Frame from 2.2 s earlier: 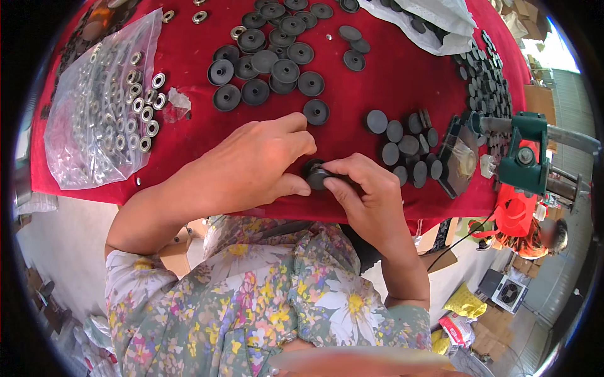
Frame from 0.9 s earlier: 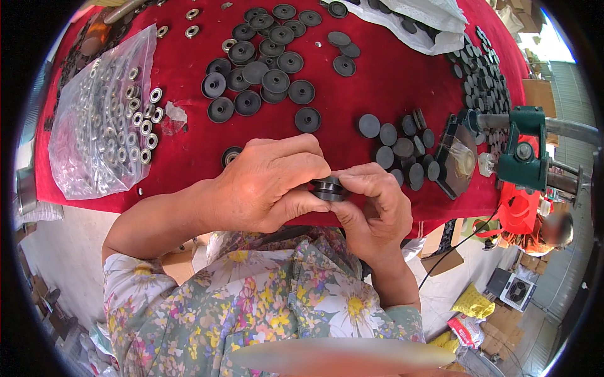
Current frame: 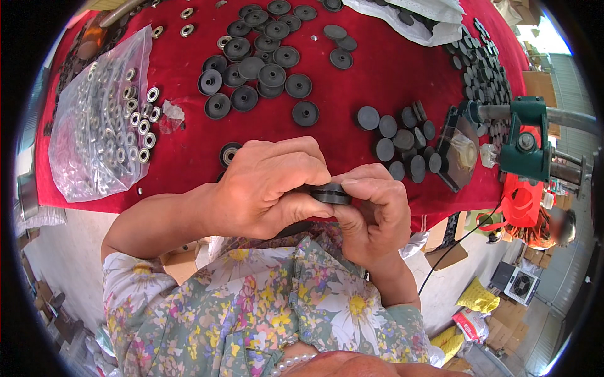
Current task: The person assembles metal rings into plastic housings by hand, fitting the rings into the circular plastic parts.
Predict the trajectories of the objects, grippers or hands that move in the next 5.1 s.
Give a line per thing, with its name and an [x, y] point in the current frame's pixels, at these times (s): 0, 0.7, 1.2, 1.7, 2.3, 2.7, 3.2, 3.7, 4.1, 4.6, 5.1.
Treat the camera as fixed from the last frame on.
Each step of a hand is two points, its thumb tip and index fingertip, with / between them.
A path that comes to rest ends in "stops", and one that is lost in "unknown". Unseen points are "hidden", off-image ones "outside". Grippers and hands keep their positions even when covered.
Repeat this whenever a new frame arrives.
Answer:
black plastic housing with metal ring: [330, 190] [417, 163] [431, 140] hidden hidden hidden hidden hidden hidden hidden hidden
black plastic cap: [330, 198] [415, 167] [431, 144] hidden hidden hidden hidden hidden hidden hidden hidden
black plastic housing with metal ring: [230, 154] [230, 154] [257, 143] [337, 153] [337, 153] [333, 158] [336, 156] [336, 163] [340, 179] [335, 185] [429, 149]
black plastic housing with metal ring: hidden [235, 183] [245, 169] [314, 172] [317, 167] [317, 166] [317, 168] [309, 169] [309, 171] [308, 173] [307, 175]
black plastic cap: hidden hidden hidden hidden [361, 136] [334, 160] [341, 160] [337, 171] [339, 187] [335, 189] [429, 153]
left hand: [328, 217]/[324, 181] [257, 175]/[258, 107] [244, 180]/[254, 136] [305, 179]/[317, 156] [307, 183]/[319, 145] [319, 179]/[324, 144] [319, 182]/[324, 148] [323, 181]/[325, 153] [333, 199]/[337, 169] [332, 202]/[328, 178] [296, 190]/[311, 162]
right hand: [322, 204]/[343, 186] [416, 169]/[428, 156] [428, 144]/[438, 127] [341, 12]/[346, 5] [359, 137]/[362, 125] [341, 173]/[339, 145] [340, 165]/[345, 137] [338, 181]/[345, 155] [338, 193]/[351, 167] [327, 194]/[345, 177] [430, 146]/[437, 131]

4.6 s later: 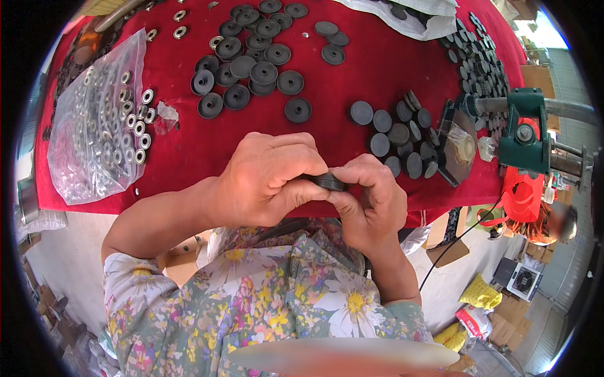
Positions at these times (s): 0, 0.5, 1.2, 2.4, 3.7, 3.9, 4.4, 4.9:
black plastic housing with metal ring: [328, 180] [426, 143] hidden hidden hidden hidden hidden hidden
black plastic housing with metal ring: [303, 170] [302, 172] [319, 173] [314, 169] [313, 155] stops
black plastic cap: [328, 185] [426, 147] hidden hidden hidden hidden hidden hidden
black plastic cap: hidden hidden hidden hidden hidden hidden [392, 15] [365, 37]
black plastic housing disc: hidden hidden hidden [355, 55] [355, 55] [337, 54] [325, 58] [325, 58]
left hand: [325, 198]/[320, 173] [292, 187]/[305, 159] [307, 183]/[315, 163] [301, 183]/[316, 158] [303, 169]/[312, 145] stops
right hand: [321, 190]/[338, 172] [426, 140]/[432, 124] [362, 1]/outside [348, 6]/[351, 1] [384, 58]/[386, 42] [344, 65]/[339, 43] [386, 20]/[390, 12] [383, 40]/[383, 31]

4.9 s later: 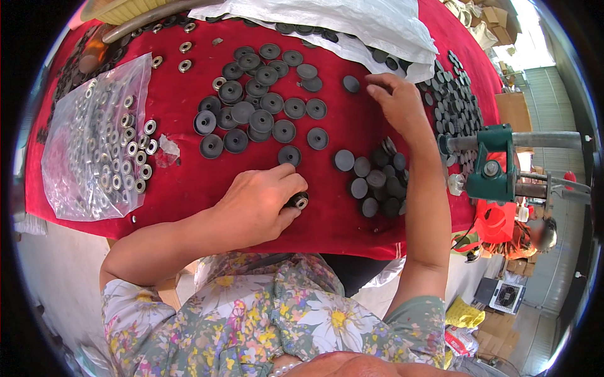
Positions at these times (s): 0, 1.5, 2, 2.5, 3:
black plastic housing with metal ring: [299, 201] [294, 188] [294, 188] [294, 187] [308, 201]
black plastic cap: [351, 84] [304, 192] [303, 191] [301, 188] [309, 206]
left hand: [293, 212]/[300, 191] [286, 197]/[289, 178] [286, 192]/[290, 176] [288, 195]/[289, 178] [299, 213]/[316, 190]
right hand: [368, 88]/[368, 78] [309, 205]/[309, 193] [307, 207]/[306, 193] [301, 212]/[302, 197] [308, 219]/[314, 186]

